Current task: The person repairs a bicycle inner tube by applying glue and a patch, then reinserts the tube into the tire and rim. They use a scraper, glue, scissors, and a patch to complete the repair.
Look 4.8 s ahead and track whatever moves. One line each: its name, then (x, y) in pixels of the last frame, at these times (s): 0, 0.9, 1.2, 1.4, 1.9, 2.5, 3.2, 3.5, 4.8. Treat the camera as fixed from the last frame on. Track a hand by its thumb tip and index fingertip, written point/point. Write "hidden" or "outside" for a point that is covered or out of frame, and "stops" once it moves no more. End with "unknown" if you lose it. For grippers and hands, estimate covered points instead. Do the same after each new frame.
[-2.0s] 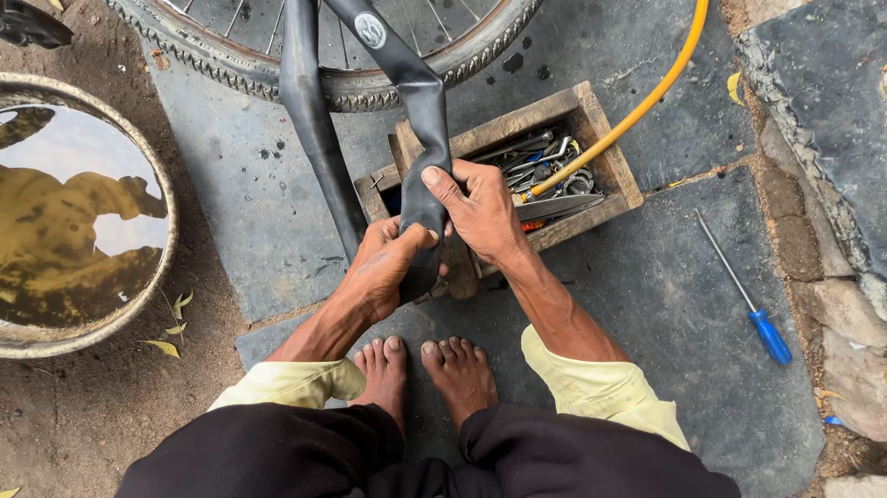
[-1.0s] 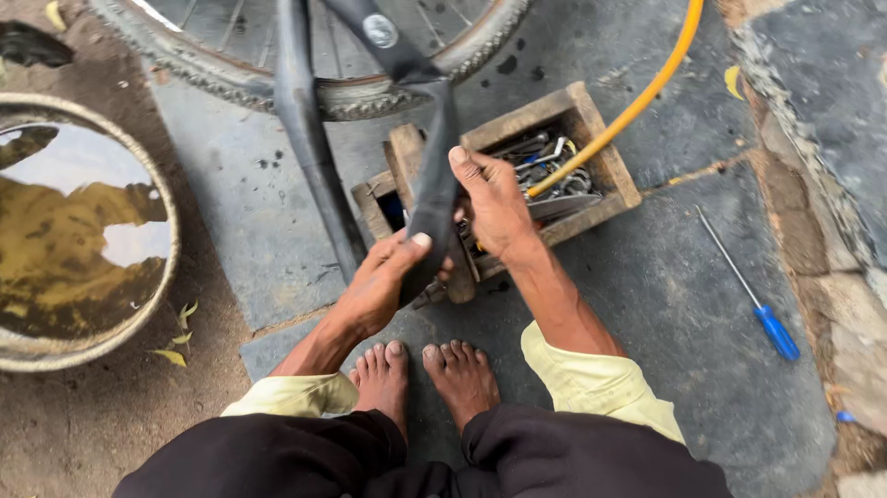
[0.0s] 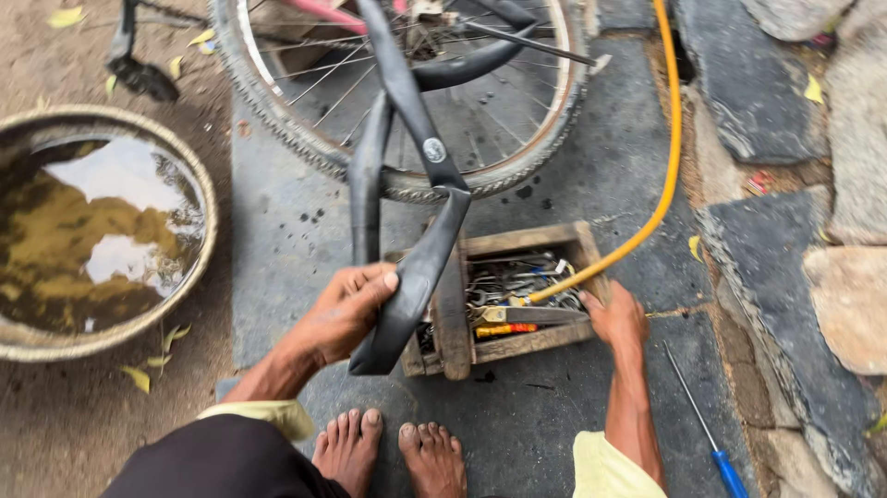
black rubber inner tube: (423, 263) (295, 255) (212, 198) (208, 185) (304, 134) (386, 191) (389, 176) (394, 189) (422, 180)
wooden toolbox with tools: (499, 297) (573, 358) stops
left hand: (393, 271)/(409, 291) (275, 258)/(273, 175) (166, 215)/(186, 110) (162, 203)/(197, 150) (6, 39)/outside (221, 79)/(212, 32) (309, 76)/(295, 61) (305, 20)/outside (362, 66)/(345, 43)
right hand: (580, 295)/(603, 297) (764, 283)/(786, 283) (503, 128)/(518, 105) (444, 145)/(442, 98) (564, 111)/(565, 97) (499, 42)/(507, 44) (441, 31)/(447, 30) (477, 9)/(482, 7) (646, 160)/(644, 156)

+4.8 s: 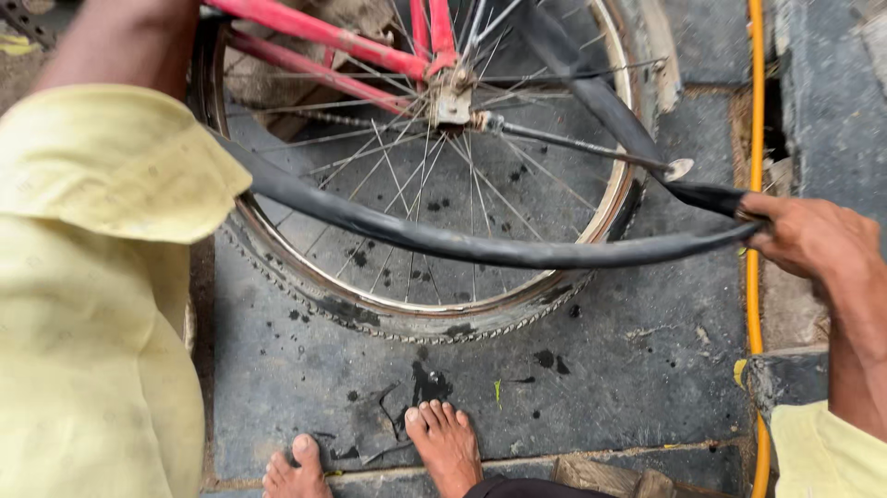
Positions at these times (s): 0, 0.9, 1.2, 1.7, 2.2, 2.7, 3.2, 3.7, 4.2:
black rubber inner tube: (443, 245) (373, 296) (404, 309) (357, 268) (422, 311) (422, 311) (417, 275) (412, 289) (412, 289)
spoked bicycle wheel with tire: (446, 118) (446, 118) (446, 118) (446, 118) (446, 118) (446, 118) (406, 156) stops
right hand: (759, 245)/(758, 235) (649, 338)/(637, 324) (550, 271)/(557, 263) (545, 328)/(557, 306) (638, 223)/(638, 214) (605, 188)/(623, 170) (551, 250)/(553, 242) (499, 335)/(501, 310) (441, 386)/(454, 353)

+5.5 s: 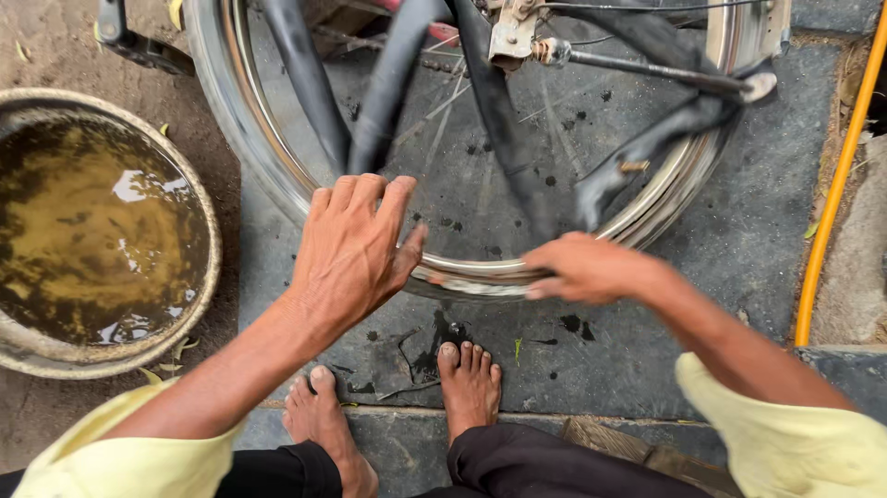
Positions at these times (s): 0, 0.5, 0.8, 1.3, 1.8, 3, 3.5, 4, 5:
black rubber inner tube: (485, 97) (485, 97) (485, 97) (388, 220) (418, 63) (376, 240) (423, 352) (468, 270) (391, 244)
spoked bicycle wheel with tire: (506, 55) (513, 46) (509, 59) (480, 53) (490, 44) stops
left hand: (421, 244)/(409, 200) (395, 283)/(396, 240) (411, 276)/(419, 247) (331, 203)/(345, 191) (327, 113)/(331, 73) (255, 64)/(185, 15) unknown
right hand: (529, 294)/(529, 280) (605, 259)/(601, 243) (422, 292)/(441, 274) (495, 302)/(509, 287) (561, 169)/(553, 163) (477, 224)/(457, 211) (668, 139)/(667, 147) (676, 141)/(694, 133) (497, 244)/(492, 211)

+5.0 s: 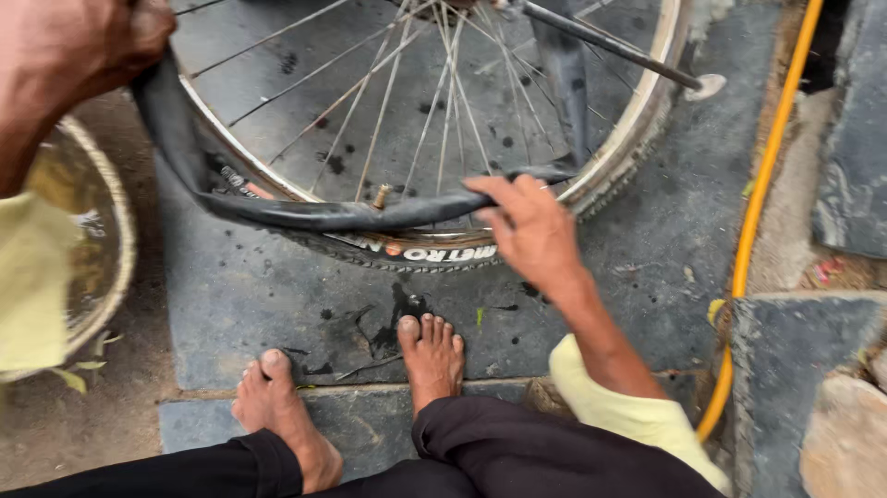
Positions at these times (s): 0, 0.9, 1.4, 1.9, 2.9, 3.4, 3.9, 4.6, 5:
black rubber inner tube: (374, 217) (420, 220) (418, 226) (414, 232) (323, 228) (340, 246) (346, 251) (342, 260) (341, 249)
spoked bicycle wheel with tire: (443, 25) (458, 23) (460, 33) (448, 44) (438, 55) (452, 69) (453, 79) stops
left hand: (236, 67)/(225, 44) (340, 327)/(363, 258) (345, 320)/(350, 262) (365, 292)/(383, 229) (417, 291)/(420, 249) (430, 316)/(425, 292) (435, 321)/(429, 288) (435, 313)/(435, 278) (437, 311)/(436, 281)
right hand: (493, 212)/(489, 176) (535, 202)/(513, 188) (531, 239)/(503, 220) (504, 260)/(484, 230) (443, 304)/(446, 247) (454, 312)/(444, 262) (464, 303)/(454, 269) (465, 298)/(455, 275) (467, 304)/(456, 268)

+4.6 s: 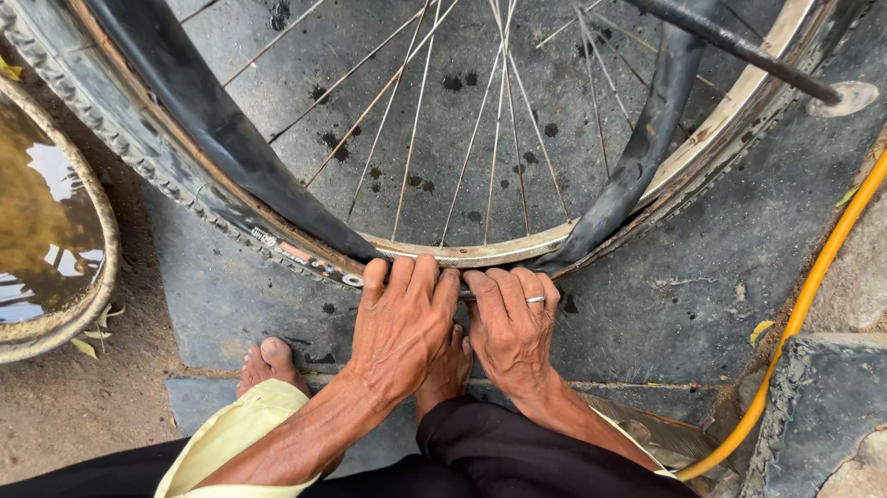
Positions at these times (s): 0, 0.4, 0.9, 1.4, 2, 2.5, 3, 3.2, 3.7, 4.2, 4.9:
black rubber inner tube: (346, 242) (345, 231) (346, 242) (325, 211) (325, 211) (325, 234) (374, 302) (374, 302) (338, 278) (361, 372) (399, 361)
spoked bicycle wheel with tire: (492, 25) (495, 27) (492, 24) (501, 2) outside outside outside outside outside outside outside
left hand: (445, 303)/(448, 266) (448, 303)/(449, 271) (447, 304)/(451, 263) (448, 279)/(442, 243) (327, 286)/(315, 243) unknown
right hand: (479, 289)/(470, 267) (480, 297)/(472, 260) (482, 287)/(471, 265) (496, 283)/(498, 229) (641, 266)/(639, 232) (418, 270)/(395, 222) (425, 293)/(397, 256) (403, 296)/(392, 249) (538, 288)/(550, 229) (475, 225)/(464, 205) (574, 292)/(538, 242)

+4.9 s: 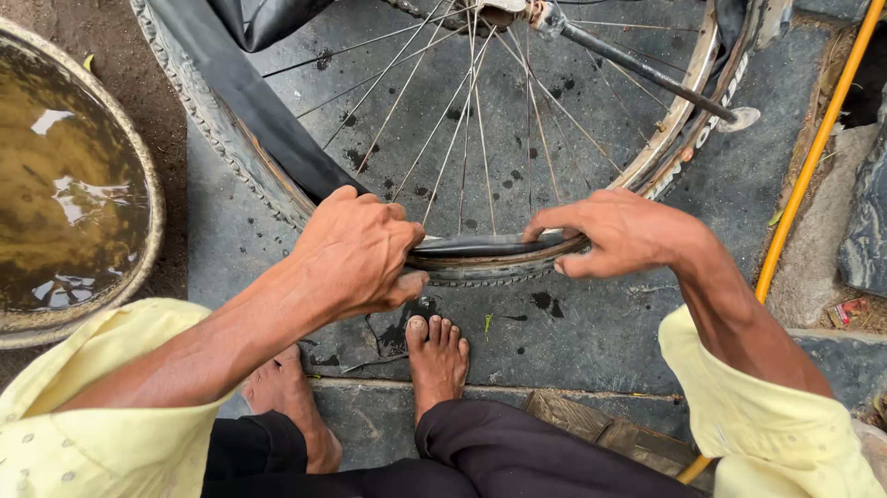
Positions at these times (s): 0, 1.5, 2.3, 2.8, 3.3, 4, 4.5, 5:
black rubber inner tube: (437, 246) (297, 128) (222, 226) (347, 286) (350, 218) (358, 214) (352, 213) (348, 205)
spoked bicycle wheel with tire: (492, 30) outside (445, 24) (468, 50) (484, 64) (471, 87) (470, 80) (487, 72)
left hand: (407, 285)/(388, 255) (441, 283)/(412, 253) (484, 274)/(457, 245) (251, 53)/(239, 19) unknown
right hand: (570, 271)/(534, 240) (521, 280)/(532, 257) (650, 173)/(666, 167) (471, 260)/(461, 241) (431, 267)/(430, 245) (467, 253)/(444, 239) (424, 280)/(427, 265) (417, 257)/(410, 256)

